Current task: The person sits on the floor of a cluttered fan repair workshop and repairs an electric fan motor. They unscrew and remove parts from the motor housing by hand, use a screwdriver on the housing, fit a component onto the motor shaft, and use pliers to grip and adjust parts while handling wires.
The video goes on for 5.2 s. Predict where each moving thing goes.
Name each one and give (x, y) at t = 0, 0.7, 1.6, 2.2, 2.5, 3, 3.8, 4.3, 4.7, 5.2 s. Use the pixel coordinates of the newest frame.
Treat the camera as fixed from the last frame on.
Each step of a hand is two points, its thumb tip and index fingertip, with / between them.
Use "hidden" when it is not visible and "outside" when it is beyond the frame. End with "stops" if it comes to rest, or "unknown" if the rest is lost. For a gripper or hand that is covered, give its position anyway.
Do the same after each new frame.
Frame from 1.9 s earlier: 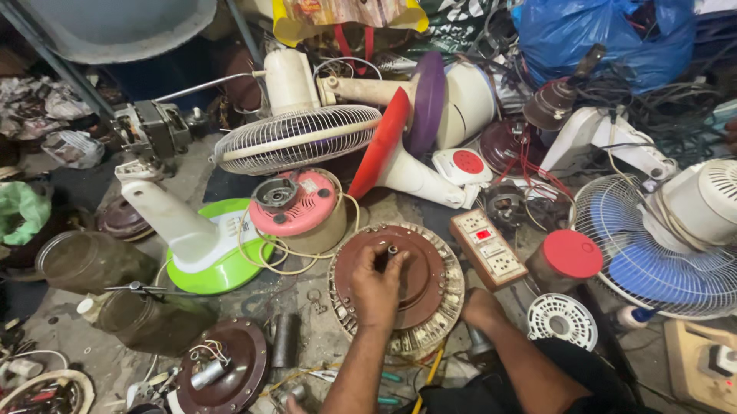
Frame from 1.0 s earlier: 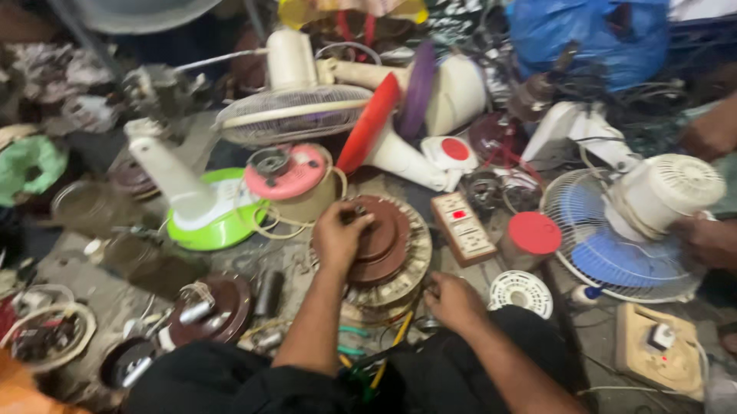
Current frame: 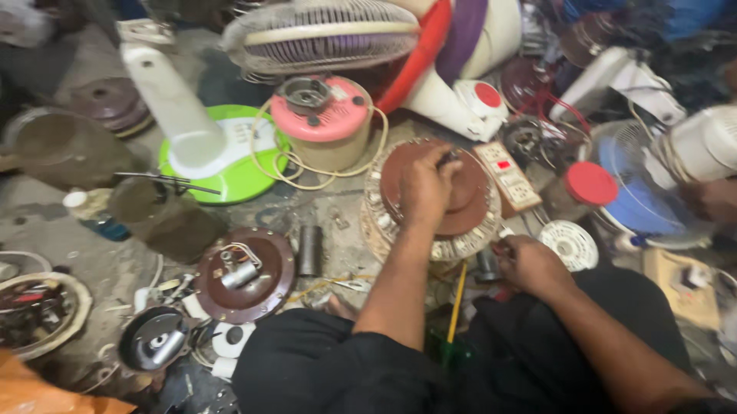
brown fan motor housing: (438, 191) (419, 194) stops
flanged steel pipe tool: (487, 262) (485, 263) (497, 271) (496, 268) (499, 271) (498, 270) (475, 287) (490, 279) stops
left hand: (459, 165)/(450, 149) (426, 176)/(424, 161) (429, 173)/(419, 164) (423, 177)/(422, 163) (433, 169)/(417, 165) (441, 180)/(381, 157) (438, 169)/(374, 150) (429, 170)/(426, 156) (423, 173)/(420, 153) (421, 172)/(420, 163)
right hand: (501, 261)/(499, 247) (458, 236)/(462, 234) (473, 279)/(481, 275) (473, 275)/(476, 270) (477, 275)/(478, 271) (477, 274)/(478, 269) (450, 295)/(459, 290) (465, 281)/(468, 277) stops

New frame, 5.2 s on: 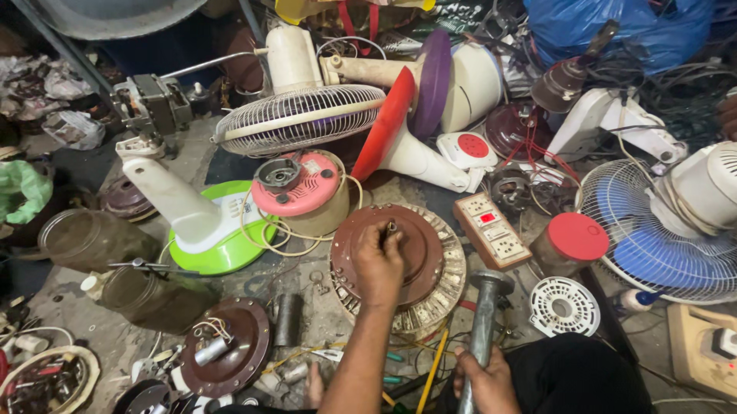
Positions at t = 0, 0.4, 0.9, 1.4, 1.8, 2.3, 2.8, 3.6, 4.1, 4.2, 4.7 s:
brown fan motor housing: (387, 255) (388, 256) (386, 255) (386, 254) (386, 254) (385, 256) (387, 257) (391, 258) (389, 255) (388, 255) (401, 250)
flanged steel pipe tool: (480, 345) (478, 350) (483, 349) (487, 352) (490, 353) (484, 360) (487, 359) (492, 243) (484, 231) stops
left hand: (391, 236)/(389, 228) (402, 237)/(376, 203) (399, 237)/(350, 214) (398, 233)/(373, 205) (400, 232)/(377, 234) (395, 234)/(379, 227) (397, 234)/(383, 231) (401, 238)/(393, 224) (359, 252)/(325, 242) (352, 254)/(329, 243) (374, 263)/(364, 255)
right hand: (456, 347)/(464, 338) (455, 354)/(466, 350) (465, 352)/(472, 344) (472, 349)/(481, 344) (474, 346)/(476, 352) (473, 351)/(475, 357) (487, 354)/(477, 342) (502, 234)/(477, 248) (462, 251)/(460, 236) (411, 213)/(405, 206) (430, 152)/(422, 183)

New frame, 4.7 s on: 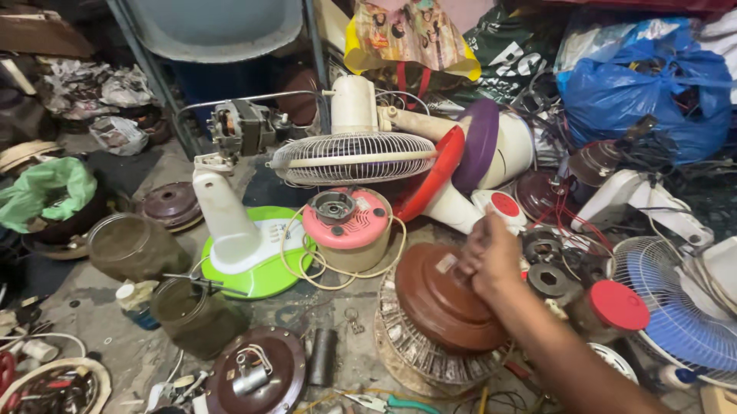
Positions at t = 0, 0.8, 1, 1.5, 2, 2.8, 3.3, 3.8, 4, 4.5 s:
brown fan motor housing: (453, 297) (491, 351) (489, 348) (472, 326) (448, 313) stops
left hand: (415, 306)/(401, 298) (460, 315)/(471, 313) (464, 343)/(468, 344) (374, 310)/(370, 308) (391, 285)/(393, 274) (399, 297)/(392, 277) stops
right hand: (492, 206)/(480, 234) (659, 189)/(641, 262) (593, 191)/(567, 247) (510, 224)/(496, 265) (459, 248)/(458, 277) (459, 291)/(458, 280) (448, 296)/(463, 273) (452, 295)/(460, 278) (453, 295)/(462, 287) (461, 294)/(458, 280)

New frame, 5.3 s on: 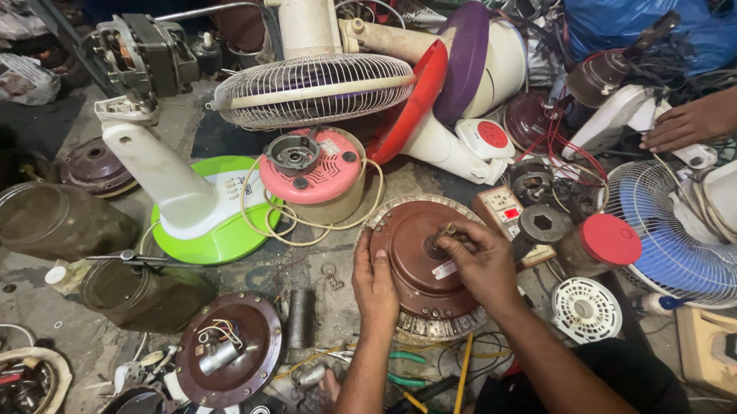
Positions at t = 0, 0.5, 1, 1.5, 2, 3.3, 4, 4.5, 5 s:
left hand: (379, 253)/(368, 229) (379, 252)/(368, 227) (379, 251)/(368, 226) (378, 250)/(367, 226) (379, 249)/(367, 226) (379, 248)/(370, 225) (386, 247)/(370, 223) (443, 250)/(434, 237) (427, 262)/(429, 240)
right hand: (443, 242)/(445, 228) (449, 239)/(440, 227) (444, 239)/(440, 223) (439, 246)/(438, 221) (445, 238)/(447, 220) (442, 243)/(438, 223) (449, 239)/(441, 224) (458, 233)/(459, 221) (445, 280)/(440, 272)

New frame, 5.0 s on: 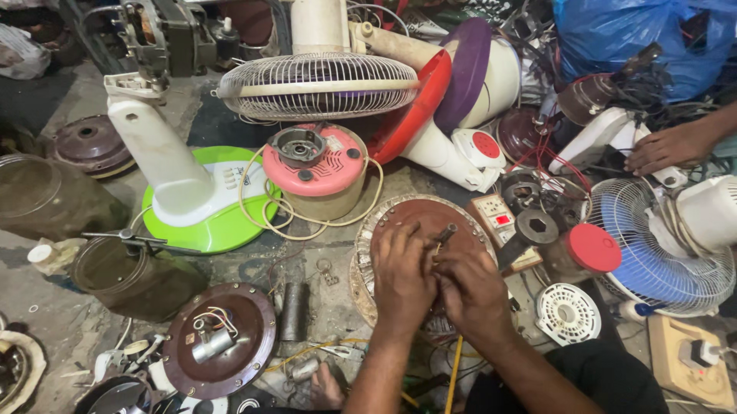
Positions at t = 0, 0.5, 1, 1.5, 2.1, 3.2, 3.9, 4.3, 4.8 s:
small yellow-handled screwdriver: (409, 399) (409, 399) (409, 399) (469, 324) (560, 212) (485, 195) (488, 196) (488, 192) (489, 188)
left hand: (425, 259)/(428, 238) (440, 248)/(432, 240) (423, 252)/(424, 241) (383, 236)/(378, 218) (447, 247)/(439, 228) stops
right hand: (442, 277)/(439, 268) (452, 281)/(450, 271) (451, 372)/(445, 361) (370, 397)/(370, 391) (551, 218)/(553, 204) (489, 198)/(488, 183) (497, 190)/(494, 185) (497, 185)/(494, 181) (497, 167)/(498, 174)

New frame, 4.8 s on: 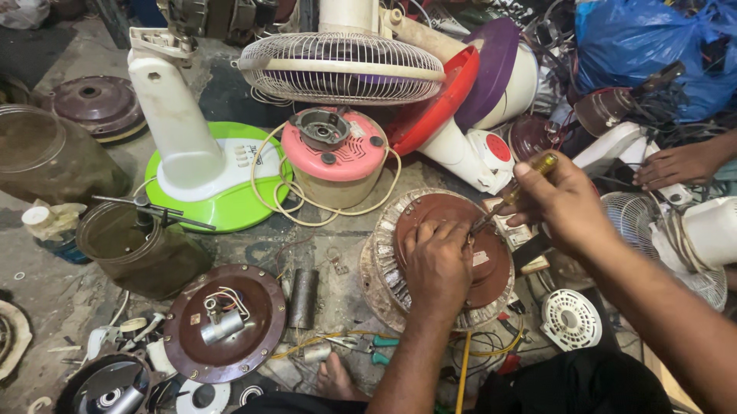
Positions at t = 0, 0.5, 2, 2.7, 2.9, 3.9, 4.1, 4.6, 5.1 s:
small yellow-handled screwdriver: (521, 186) (531, 181) (528, 200) (521, 198) (524, 198) (518, 195) (525, 198) (533, 202) (534, 196)
left hand: (470, 243)/(466, 223) (471, 244)/(467, 223) (467, 255)/(460, 251) (469, 256)/(462, 249) (468, 256)/(462, 248) (473, 258)/(466, 248) (476, 258)/(469, 247) (477, 259)/(469, 248) (474, 254)/(466, 245)
right hand: (524, 167)/(523, 174) (528, 160)/(533, 167) (521, 197)/(528, 188) (525, 190)/(524, 179) (531, 195)/(533, 181) (519, 185)/(516, 176) (533, 178)/(531, 178) (543, 193)/(544, 181) (551, 180)/(547, 172)

